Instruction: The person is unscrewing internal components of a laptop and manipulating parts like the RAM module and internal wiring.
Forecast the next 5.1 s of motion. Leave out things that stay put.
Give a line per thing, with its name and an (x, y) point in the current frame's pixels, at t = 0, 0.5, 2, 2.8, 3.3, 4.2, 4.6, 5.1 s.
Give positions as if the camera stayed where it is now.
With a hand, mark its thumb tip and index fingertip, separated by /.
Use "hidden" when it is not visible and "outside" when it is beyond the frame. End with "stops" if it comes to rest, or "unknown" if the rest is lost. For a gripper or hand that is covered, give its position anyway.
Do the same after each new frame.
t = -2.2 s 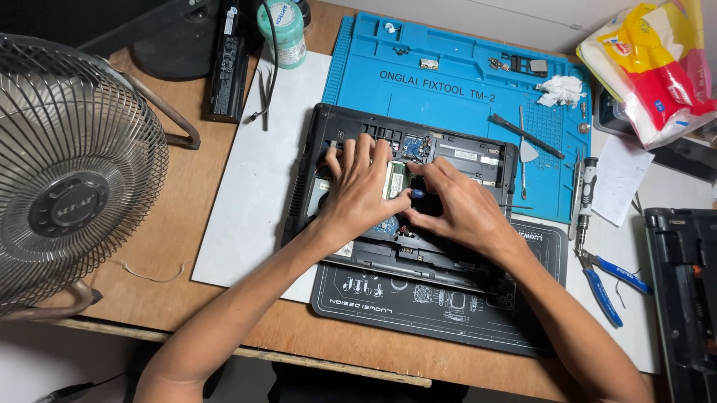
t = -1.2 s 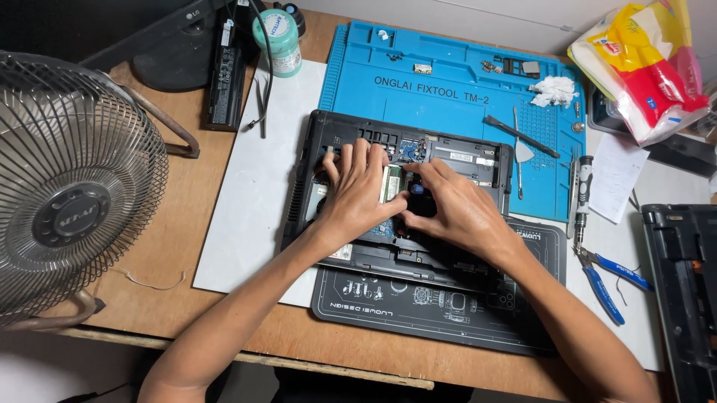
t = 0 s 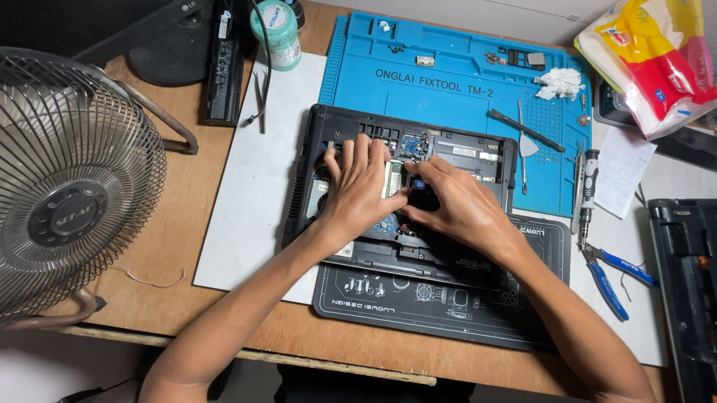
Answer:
black screwdriver with blue cap: (419, 185) (420, 189) (494, 142) (494, 121) (565, 123) (546, 122) (536, 127) (528, 132)
left hand: (403, 197)/(388, 166) (403, 195)/(388, 165) (404, 187)/(369, 173) (404, 181)/(384, 175) (435, 153)/(447, 108) (429, 140)/(428, 145) (427, 158)/(417, 170) (424, 166)/(407, 175)
right hand: (406, 214)/(407, 172) (410, 215)/(407, 171) (483, 160)/(467, 116) (501, 137)/(485, 101) (580, 119)/(622, 115) (566, 117)/(591, 113) (551, 119)/(576, 112) (544, 124)/(567, 114)

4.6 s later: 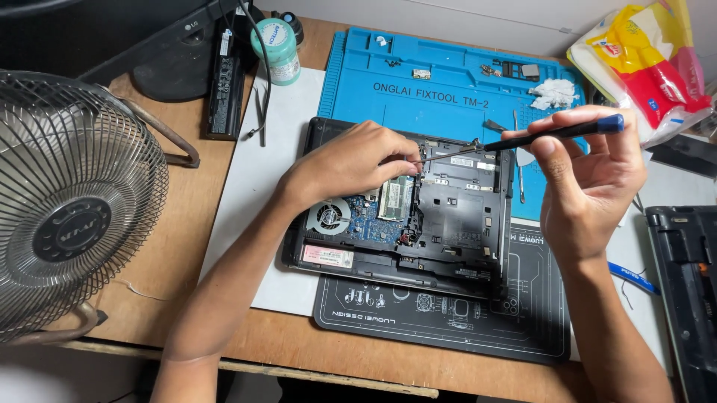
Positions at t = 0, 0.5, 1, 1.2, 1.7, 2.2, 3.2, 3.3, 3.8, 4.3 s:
black screwdriver with blue cap: (524, 140) (516, 144) (516, 145) (517, 143) (520, 144) (595, 131) (485, 119) (485, 112) (500, 94) (490, 101)
left hand: (421, 170)/(411, 182) (418, 178)/(402, 186) (414, 176)/(390, 186) (412, 176)/(388, 185) (411, 177)/(388, 186) (409, 176)/(395, 186) (411, 119)/(411, 106) (414, 102)/(418, 83) (410, 81)/(409, 85) (401, 82)/(420, 73)
right hand: (539, 132)/(562, 125) (532, 137)/(554, 128) (531, 137)/(556, 129) (531, 137)/(558, 128) (539, 135)/(564, 127) (640, 120)/(666, 105) (480, 131)/(479, 121) (479, 121)/(479, 111) (495, 104)/(491, 92) (484, 110)/(481, 99)

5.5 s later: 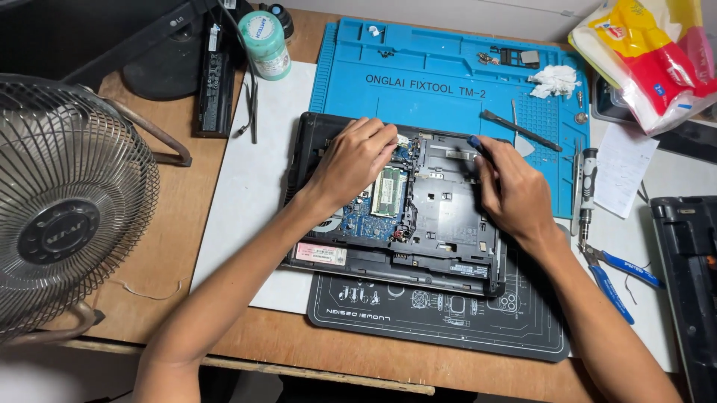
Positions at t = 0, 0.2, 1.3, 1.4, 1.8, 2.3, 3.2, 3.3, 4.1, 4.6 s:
black screwdriver with blue cap: (479, 148) (479, 148) (471, 149) (465, 151) (429, 137) (435, 142) (427, 145) stops
left hand: (390, 142)/(392, 146) (391, 135)/(391, 137) (395, 144)/(402, 136) (396, 145)/(403, 134) (399, 146)/(400, 140) (400, 149)/(398, 143) stops
right hand: (478, 158)/(474, 142) (477, 159)/(473, 142) (469, 162)/(466, 145) (462, 162)/(461, 147) (425, 150)/(426, 134) (421, 155)/(426, 134) (416, 162)/(421, 142) (415, 162)/(420, 144) stops

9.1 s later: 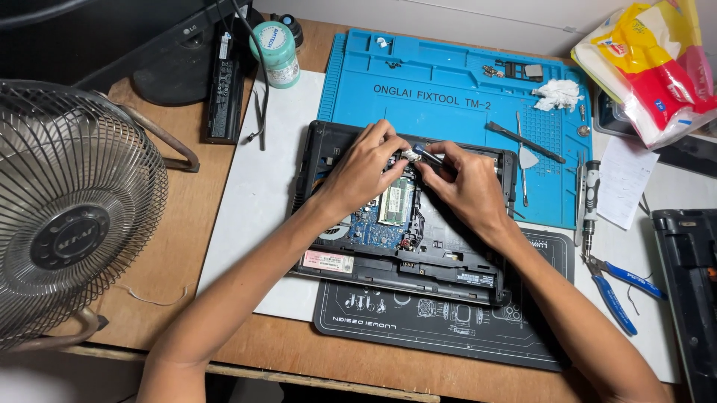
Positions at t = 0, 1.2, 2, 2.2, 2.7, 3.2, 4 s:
right hand: (422, 170)/(425, 153) (420, 169)/(427, 154) (419, 168)/(425, 142) (416, 167)/(420, 141) (415, 165)/(416, 140) (414, 168)/(416, 141) (414, 161)/(416, 146)

